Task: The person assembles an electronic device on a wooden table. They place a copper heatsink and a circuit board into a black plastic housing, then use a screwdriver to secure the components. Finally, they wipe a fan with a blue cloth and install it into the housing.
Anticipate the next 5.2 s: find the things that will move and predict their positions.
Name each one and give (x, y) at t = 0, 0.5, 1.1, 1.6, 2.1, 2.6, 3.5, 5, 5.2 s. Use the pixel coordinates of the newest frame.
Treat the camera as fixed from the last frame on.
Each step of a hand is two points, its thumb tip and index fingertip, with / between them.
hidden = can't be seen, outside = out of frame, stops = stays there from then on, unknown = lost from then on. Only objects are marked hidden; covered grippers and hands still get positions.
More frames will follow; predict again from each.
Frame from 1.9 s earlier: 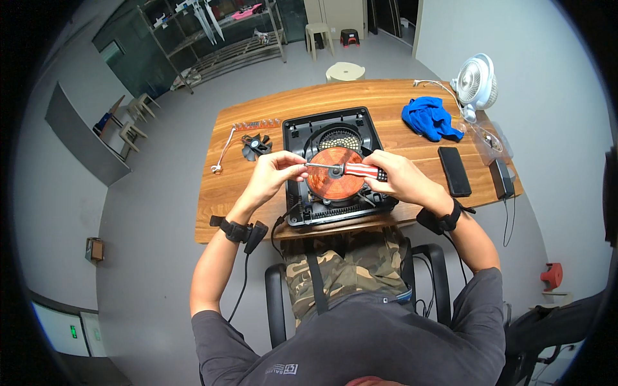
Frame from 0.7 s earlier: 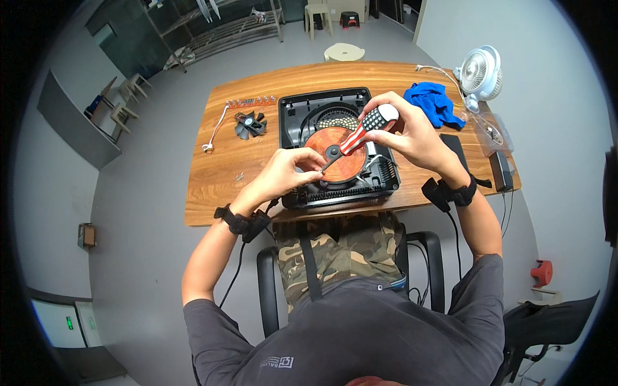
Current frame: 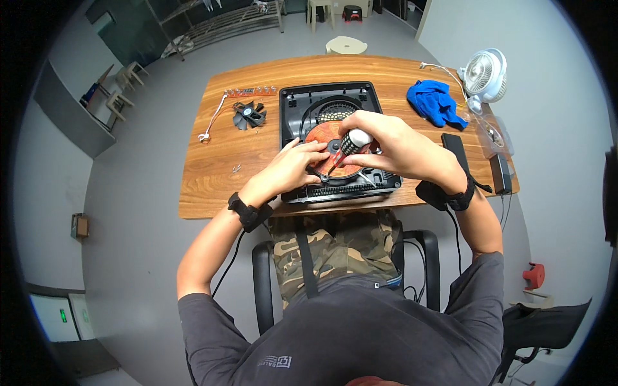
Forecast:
screwdriver with stars-and-stripes handle: (346, 150) (338, 155) (336, 157) (335, 160) (332, 149) hidden hidden hidden hidden
right hand: (349, 164)/(343, 131) (342, 169)/(335, 139) (340, 170)/(335, 142) (337, 174)/(329, 147) (327, 152)/(336, 138) (319, 149)/(344, 139) (318, 141)/(327, 128) (316, 161)/(329, 137) (323, 160)/(325, 133)

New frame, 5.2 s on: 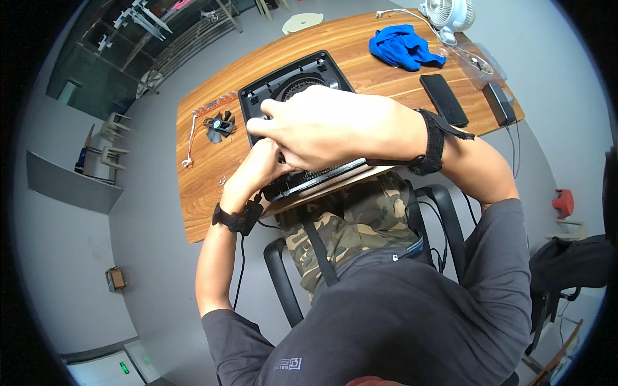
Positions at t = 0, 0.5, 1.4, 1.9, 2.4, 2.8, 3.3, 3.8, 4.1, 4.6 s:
screwdriver with stars-and-stripes handle: hidden hidden hidden hidden hidden hidden (290, 131) (296, 123) (293, 123) (308, 112)
left hand: (302, 162)/(296, 140) (301, 167)/(296, 147) (294, 161)/(294, 148) (296, 162)/(294, 142) (295, 165)/(290, 145) (293, 165)/(289, 146) (293, 172)/(296, 147) (272, 157)/(276, 137) (231, 141)/(228, 138) (228, 137)/(232, 137)
right hand: (278, 152)/(272, 124) (279, 151)/(282, 125) (274, 168)/(287, 150) (278, 162)/(287, 146) (281, 164)/(275, 152) (288, 163)/(284, 153) (292, 140)/(292, 117) (305, 130)/(304, 104) (306, 127)/(304, 101) (321, 118)/(316, 94)

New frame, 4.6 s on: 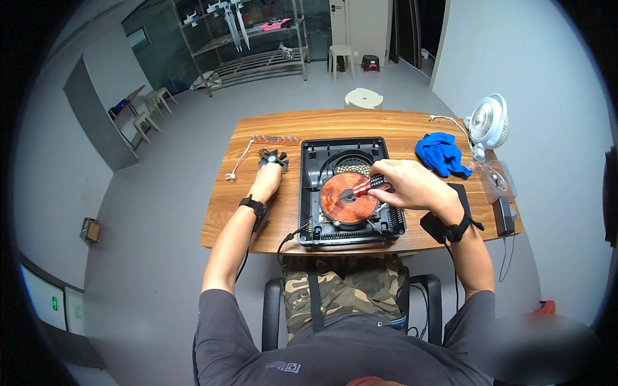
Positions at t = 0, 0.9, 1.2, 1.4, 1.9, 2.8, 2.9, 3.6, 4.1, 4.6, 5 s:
screwdriver with stars-and-stripes handle: (365, 186) (363, 176) (365, 177) (366, 175) (377, 172) (412, 161) (414, 161) (404, 164) (397, 166) (392, 163) (383, 159)
left hand: (276, 174)/(278, 174) (314, 188)/(317, 183) (314, 188)/(317, 185) (315, 187)/(319, 183) (322, 182)/(326, 179) (349, 205)/(357, 173) (356, 214)/(363, 179) (358, 226)/(365, 190) unknown
right hand: (373, 194)/(375, 175) (374, 180)/(377, 164) (377, 180)/(379, 165) (379, 178)/(382, 167) (390, 172)/(389, 166) (421, 164)/(423, 159) (422, 163)/(426, 158) (410, 171)/(415, 156) (400, 171)/(406, 157) (392, 167)/(398, 153) (378, 155)/(388, 145)

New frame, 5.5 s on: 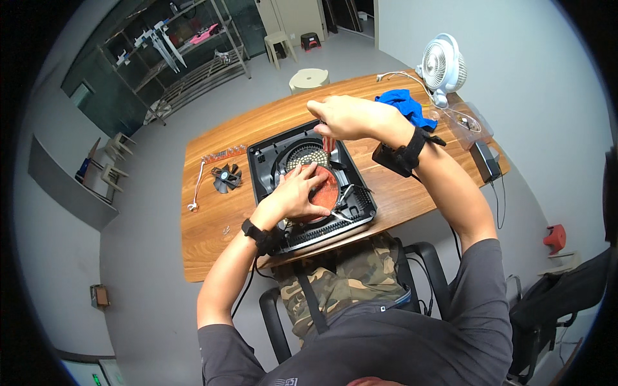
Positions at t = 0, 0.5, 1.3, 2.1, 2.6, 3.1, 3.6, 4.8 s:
right hand: (318, 129)/(324, 116) (319, 128)/(330, 115) (320, 129)/(327, 112) (319, 135)/(328, 125) (323, 140)/(328, 124) (314, 135)/(327, 121) (319, 134)/(324, 118) (319, 140)/(335, 122)

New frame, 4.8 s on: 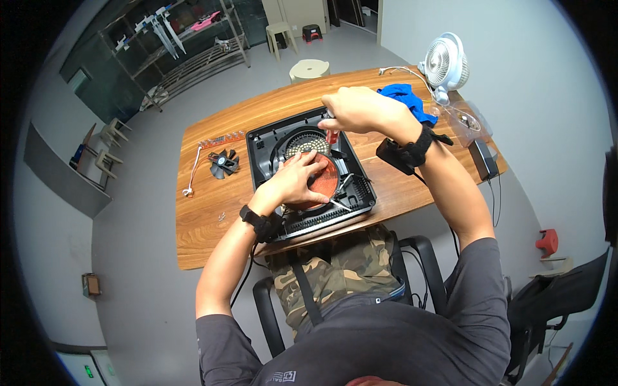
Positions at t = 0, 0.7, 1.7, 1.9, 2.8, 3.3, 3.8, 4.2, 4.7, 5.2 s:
screwdriver with stars-and-stripes handle: (331, 135) (334, 134) (333, 136) (330, 127) (349, 124) (322, 144) (378, 131) (381, 141) stops
right hand: (323, 126)/(339, 110) (326, 123)/(341, 109) (326, 125)/(342, 117) (323, 118)/(343, 106) (354, 114)/(368, 112) (328, 162)/(340, 154) (377, 149)/(387, 146) (381, 157)/(393, 156) (378, 157)/(391, 155) (375, 139)/(390, 136)

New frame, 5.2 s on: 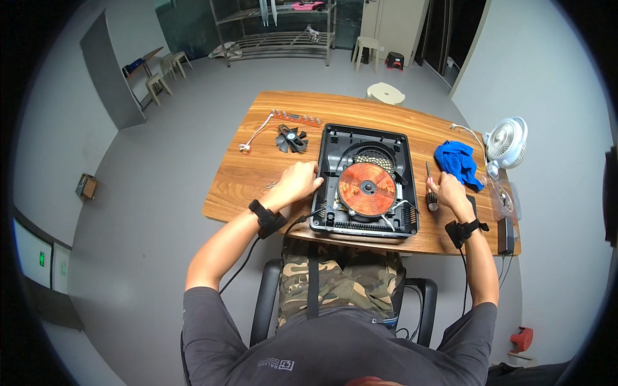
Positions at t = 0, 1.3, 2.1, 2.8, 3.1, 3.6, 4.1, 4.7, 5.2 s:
small black cooling fan: (292, 139) (293, 139) (291, 85) (279, 92) (275, 95) (266, 66) (364, 116) (379, 128) (391, 124)
blue cloth: (458, 162) (458, 162) (458, 162) (458, 162) (458, 162) (458, 162) (458, 162) (453, 159) (441, 136)
narrow orange circuit board with white cable: (296, 118) (296, 118) (305, 117) (302, 117) (299, 117) (302, 117) (306, 116) (310, 114) (310, 114)
left hand: (321, 180)/(315, 174) (283, 131)/(283, 134) (281, 93)/(286, 79) (272, 103)/(272, 92) (274, 105)/(271, 98) (269, 79)/(268, 70) (343, 120)/(348, 103) (361, 139)/(365, 123) (375, 135)/(378, 119)
right hand: (428, 181)/(441, 185) (409, 192)/(415, 199) (406, 191)/(412, 197) (407, 190)/(412, 196) (407, 190)/(412, 196) (406, 191)/(411, 199) (427, 169)/(436, 170) (469, 144)/(471, 145) (451, 98)/(443, 93)

